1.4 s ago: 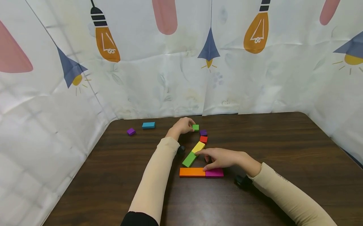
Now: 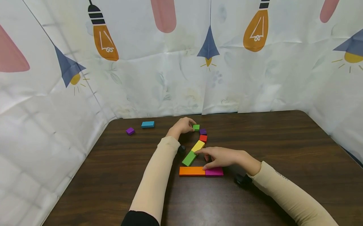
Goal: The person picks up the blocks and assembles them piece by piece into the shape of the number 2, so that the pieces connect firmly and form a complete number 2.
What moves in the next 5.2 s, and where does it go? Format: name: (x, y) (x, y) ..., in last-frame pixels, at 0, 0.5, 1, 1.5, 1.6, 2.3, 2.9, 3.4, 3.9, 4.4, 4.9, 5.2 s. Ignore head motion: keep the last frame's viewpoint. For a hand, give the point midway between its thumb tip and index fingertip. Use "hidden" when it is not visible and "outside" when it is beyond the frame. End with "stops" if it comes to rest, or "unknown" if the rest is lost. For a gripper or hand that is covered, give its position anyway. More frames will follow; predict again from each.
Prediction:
left hand: (190, 128) (190, 128) (190, 128) (185, 122) (183, 122) (165, 118) (148, 121) (143, 124) (142, 124) (141, 125) (144, 125) (146, 125)

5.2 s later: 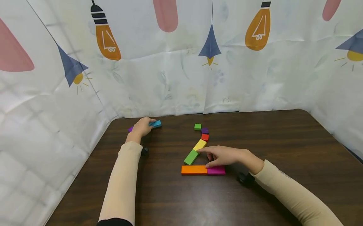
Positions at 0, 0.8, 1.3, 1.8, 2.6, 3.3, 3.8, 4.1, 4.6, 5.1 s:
light blue rectangular block: (155, 124) (162, 125) (168, 124) (173, 124) (180, 126) (186, 127) stops
left hand: (148, 124) (155, 125) (161, 123) (167, 124) (174, 126) (180, 127) stops

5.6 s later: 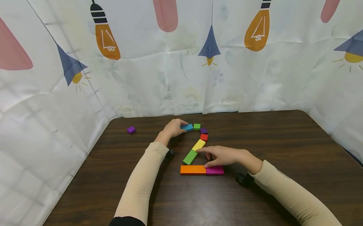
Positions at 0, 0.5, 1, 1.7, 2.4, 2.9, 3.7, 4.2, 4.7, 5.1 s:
small bright purple block: (131, 130) (131, 130) (131, 130) (131, 130) (131, 130) (131, 130) (131, 129) (132, 129) (136, 124) (144, 120)
left hand: (181, 128) (182, 128) (177, 122) (159, 118) (127, 118) (120, 125) (121, 130) (122, 130) (127, 126) (135, 122)

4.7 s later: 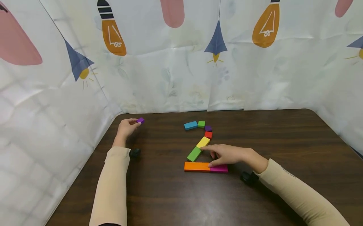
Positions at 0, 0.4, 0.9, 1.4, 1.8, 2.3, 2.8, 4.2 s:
small bright purple block: (141, 121) (149, 117) (158, 117) (166, 119) (174, 122) (177, 124) (179, 125) (181, 128)
left hand: (132, 122) (140, 118) (150, 118) (158, 121) (166, 124) (170, 125) (172, 126) (173, 130)

